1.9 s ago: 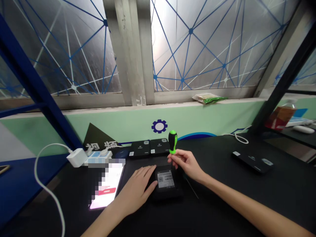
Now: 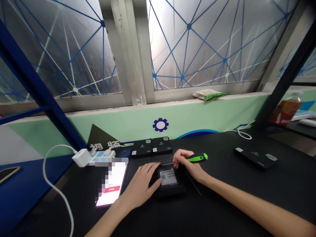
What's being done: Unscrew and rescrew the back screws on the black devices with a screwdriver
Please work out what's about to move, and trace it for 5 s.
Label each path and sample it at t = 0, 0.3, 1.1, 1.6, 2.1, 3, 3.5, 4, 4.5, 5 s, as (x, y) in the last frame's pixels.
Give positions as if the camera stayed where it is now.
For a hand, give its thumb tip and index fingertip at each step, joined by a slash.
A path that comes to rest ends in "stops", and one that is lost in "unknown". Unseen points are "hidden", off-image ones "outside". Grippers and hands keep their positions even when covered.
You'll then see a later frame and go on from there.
bright green and black screwdriver: (189, 160) (190, 156) (195, 153) (178, 148) (173, 151) stops
black device with large grey label: (169, 181) (169, 190) (167, 185) stops
left hand: (161, 179)/(162, 164) (160, 178)/(155, 177) (156, 176)/(146, 191) (157, 176)/(148, 191) (157, 176)/(147, 190) (157, 177)/(149, 191) stops
right hand: (175, 156)/(176, 163) (180, 150)/(183, 159) (184, 146)/(189, 157) (166, 147)/(176, 156) (163, 155)/(168, 154) (171, 157)/(170, 155) (172, 156)/(171, 158) (170, 156)/(177, 156) (171, 158)/(172, 155) (173, 155)/(171, 157)

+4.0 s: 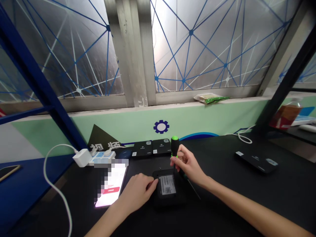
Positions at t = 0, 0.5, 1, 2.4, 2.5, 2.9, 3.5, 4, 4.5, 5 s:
left hand: (157, 179)/(149, 194) (158, 179)/(149, 194) (158, 179)/(150, 194) (158, 179)/(149, 193) (158, 179)/(149, 193) (157, 179)/(148, 192) (157, 174)/(147, 185) (156, 170)/(149, 181) (156, 170)/(151, 181) (156, 170)/(152, 181)
right hand: (171, 158)/(178, 158) (171, 160)/(172, 157) (174, 157)/(172, 159) (174, 157)/(173, 160) (174, 157)/(172, 159) (172, 159)/(173, 155) (171, 160)/(173, 155) (176, 156)/(170, 157) (174, 160)/(173, 158) (172, 162)/(174, 158)

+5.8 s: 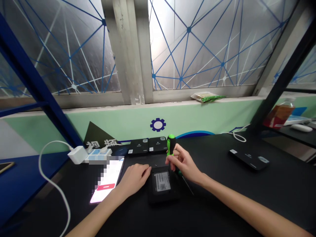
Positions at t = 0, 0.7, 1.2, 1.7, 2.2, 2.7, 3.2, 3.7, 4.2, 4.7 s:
right hand: (168, 157)/(171, 156) (168, 157)/(169, 156) (167, 157)/(170, 155) (168, 157)/(169, 154) (170, 154)/(165, 155) (171, 153)/(164, 155) (168, 155)/(170, 155) (167, 157)/(166, 153) (169, 154)/(166, 156) (169, 154)/(167, 156)

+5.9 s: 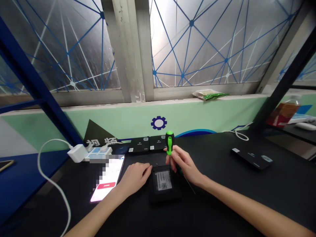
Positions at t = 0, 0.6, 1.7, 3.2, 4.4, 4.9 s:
bright green and black screwdriver: (170, 148) (171, 149) (171, 148) (169, 150) (187, 157) (186, 160)
left hand: (151, 166)/(148, 177) (151, 166)/(147, 177) (151, 166)/(147, 177) (151, 166)/(147, 177) (152, 167)/(148, 175) (153, 169)/(159, 166)
right hand: (172, 153)/(167, 154) (170, 155)/(168, 155) (171, 154)/(167, 159) (167, 159)/(166, 161) (173, 153)/(172, 160) (173, 154)/(173, 165)

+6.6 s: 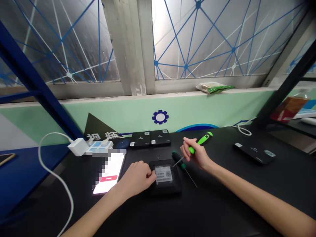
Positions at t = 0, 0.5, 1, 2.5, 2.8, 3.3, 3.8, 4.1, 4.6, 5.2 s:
bright green and black screwdriver: (195, 147) (184, 142) (173, 145) stops
left hand: (154, 171)/(142, 183) (154, 164)/(144, 177) (154, 164)/(153, 163) stops
right hand: (184, 139)/(190, 157) (169, 141)/(181, 156) (160, 148)/(169, 156) (172, 150)/(170, 148) (169, 150)/(172, 149) (170, 152)/(168, 148) (173, 148)/(169, 150) (167, 152)/(173, 149) (168, 154)/(167, 151) (171, 153)/(172, 154)

